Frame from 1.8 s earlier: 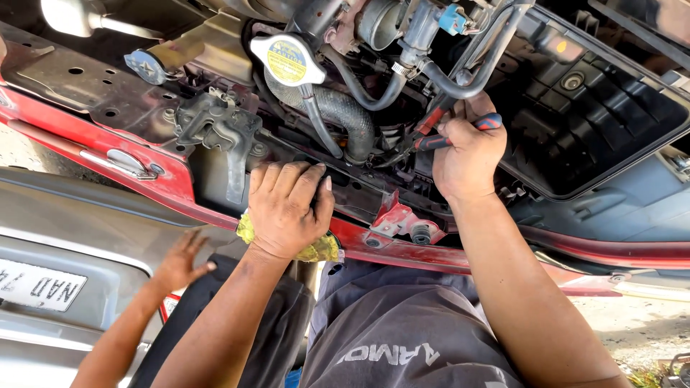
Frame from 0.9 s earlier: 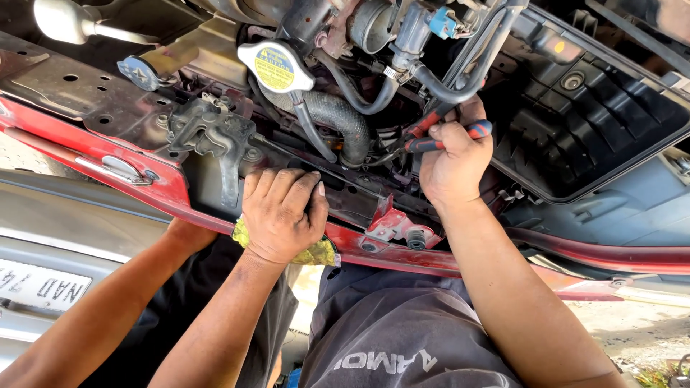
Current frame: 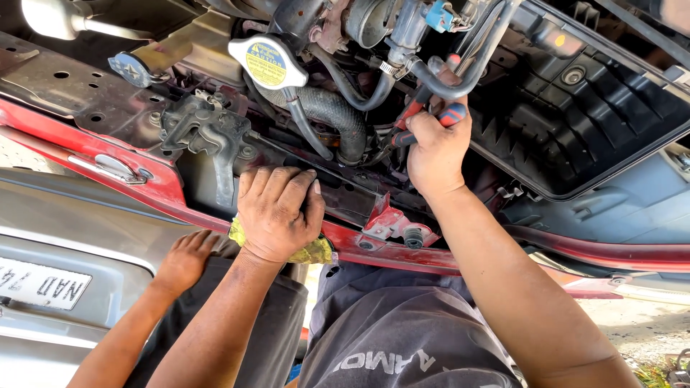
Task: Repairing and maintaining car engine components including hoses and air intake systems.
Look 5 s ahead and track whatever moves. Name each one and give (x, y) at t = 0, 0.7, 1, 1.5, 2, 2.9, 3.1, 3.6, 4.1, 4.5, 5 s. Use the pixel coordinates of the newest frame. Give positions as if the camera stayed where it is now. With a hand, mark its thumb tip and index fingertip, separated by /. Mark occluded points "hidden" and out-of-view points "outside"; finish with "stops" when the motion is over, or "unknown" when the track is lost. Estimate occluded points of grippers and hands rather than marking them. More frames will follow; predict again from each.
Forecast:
red and black long-nose pliers: (410, 123) (394, 110) (395, 108) (392, 108) (402, 107) (475, 167) (495, 188) (541, 304) (450, 175) (428, 147) (412, 147)
left hand: (313, 182)/(314, 175) (312, 183)/(312, 176) (310, 185)/(310, 177) (308, 186)/(309, 180) (307, 187)/(307, 181) (306, 187)/(306, 180) (305, 196)/(304, 188) (469, 267)/(484, 252) (347, 197)/(338, 177) (316, 181)/(309, 171) (314, 179)/(308, 173)
right hand: (404, 123)/(421, 87) (392, 103)/(430, 34) (398, 94)/(430, 28) (390, 96)/(418, 23) (451, 57)/(446, 21) (511, 149)/(506, 130) (534, 199)/(532, 170) outside/(605, 351) (468, 203)/(486, 192) (461, 164)/(449, 158) (451, 163)/(433, 153)

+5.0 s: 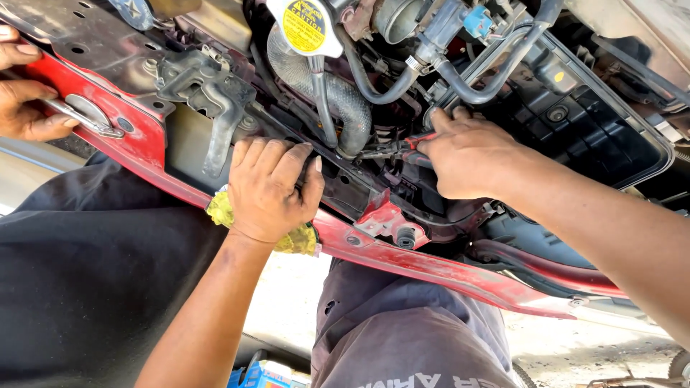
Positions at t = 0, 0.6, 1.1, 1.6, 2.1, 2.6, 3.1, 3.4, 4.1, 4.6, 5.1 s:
red and black long-nose pliers: (410, 149) (408, 147) (405, 142) (406, 145) (405, 145) (409, 140) (422, 149) (424, 180) (512, 182) (482, 126) (459, 133)
left hand: (315, 158)/(311, 150) (318, 158)/(311, 149) (317, 159)/(310, 150) (331, 171)/(312, 148) (356, 186)/(330, 137) (350, 177)/(322, 150) (344, 172)/(321, 150) (345, 174)/(321, 152) (468, 183)/(468, 172) (469, 160)/(456, 145) (455, 179)/(440, 136)
right hand: (446, 169)/(427, 159) (446, 164)/(437, 157) (448, 148)/(448, 145) (443, 166)/(440, 156) (443, 156)/(448, 153) (448, 148)/(447, 141) (456, 178)/(450, 172) (445, 215)/(447, 208) (613, 170)/(508, 163) (488, 106)/(505, 134) (460, 134)/(470, 123)

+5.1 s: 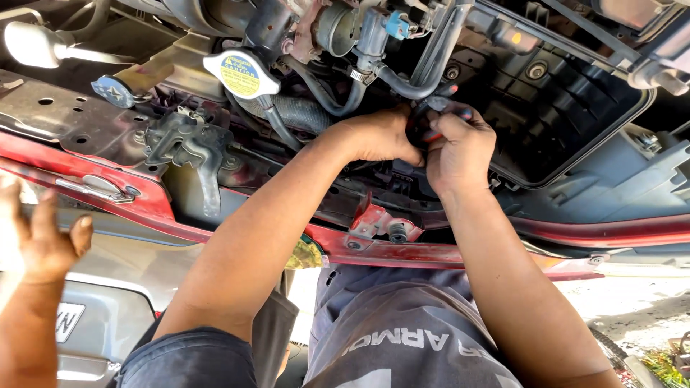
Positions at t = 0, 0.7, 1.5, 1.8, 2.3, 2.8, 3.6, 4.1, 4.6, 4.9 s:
red and black long-nose pliers: (429, 121) (427, 131) (427, 133) (428, 137) (425, 143) (425, 135) stops
left hand: (432, 167)/(414, 128) (424, 176)/(416, 145) (426, 177)/(415, 151) (436, 179)/(425, 153) (422, 188)/(413, 160) (414, 176)/(411, 152) (409, 176)/(398, 154) (408, 172)/(399, 155) stops
right hand: (432, 121)/(439, 108) (425, 136)/(434, 101) (430, 138)/(439, 102) (430, 145)/(441, 106) (425, 146)/(441, 112) (424, 137)/(437, 98) (436, 137)/(429, 89) (435, 129)/(431, 91) (436, 122)/(433, 96) (436, 119)/(435, 98)

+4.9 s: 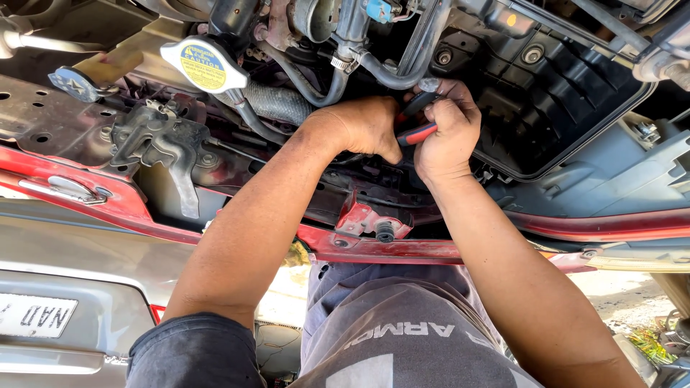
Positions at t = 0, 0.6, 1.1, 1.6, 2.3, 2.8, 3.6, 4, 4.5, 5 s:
red and black long-nose pliers: (413, 122) (415, 121) (414, 123) (455, 166) outside outside outside outside hidden hidden
left hand: (399, 161)/(390, 143) (390, 158)/(380, 142) (389, 165)/(376, 149) (314, 180)/(304, 189) (324, 186)/(303, 181) outside outside (354, 351)/(345, 336) (440, 282)/(444, 282) (417, 296)/(423, 298)
right hand: (426, 108)/(424, 85) (431, 110)/(435, 89) (426, 121)/(422, 76) (520, 153)/(508, 82) outside outside outside outside unknown

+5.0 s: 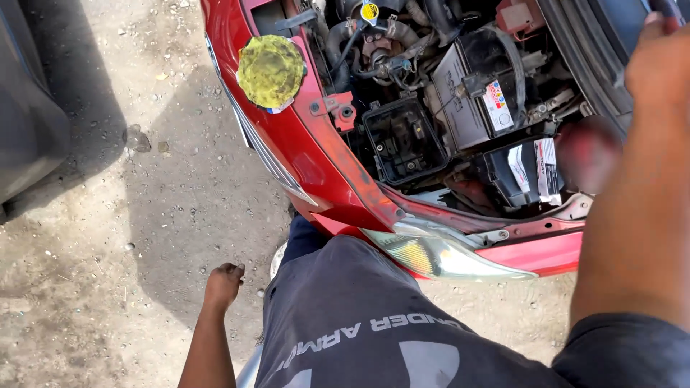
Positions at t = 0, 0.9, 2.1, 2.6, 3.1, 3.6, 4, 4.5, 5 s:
left hand: (243, 267)/(241, 277) (238, 266)/(233, 271) (267, 251)/(261, 254) (276, 251)/(271, 254) (270, 260)/(267, 262) (254, 275)/(253, 277) (230, 280)/(227, 288) (207, 340)/(211, 339) (218, 239)/(220, 240)

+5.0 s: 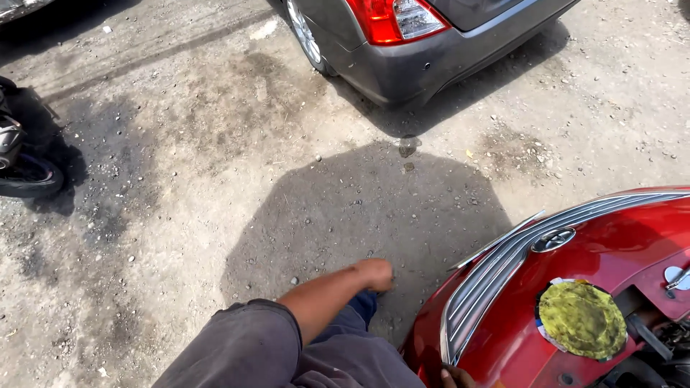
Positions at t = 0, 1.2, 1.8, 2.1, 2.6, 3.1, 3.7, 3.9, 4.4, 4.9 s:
left hand: (389, 286)/(384, 283) (41, 263)/(195, 270) (527, 349)/(500, 356) (544, 385)/(529, 355) outside/(534, 368) (469, 269)/(462, 289) (322, 322)/(320, 310) (351, 285)/(342, 281) (408, 282)/(398, 277) (625, 314)/(622, 293)
right hand: (454, 364)/(458, 356) (350, 295)/(350, 283) (445, 322)/(470, 323) outside (490, 361)/(513, 352) (406, 339)/(425, 309) (382, 381)/(392, 357) outside outside outside

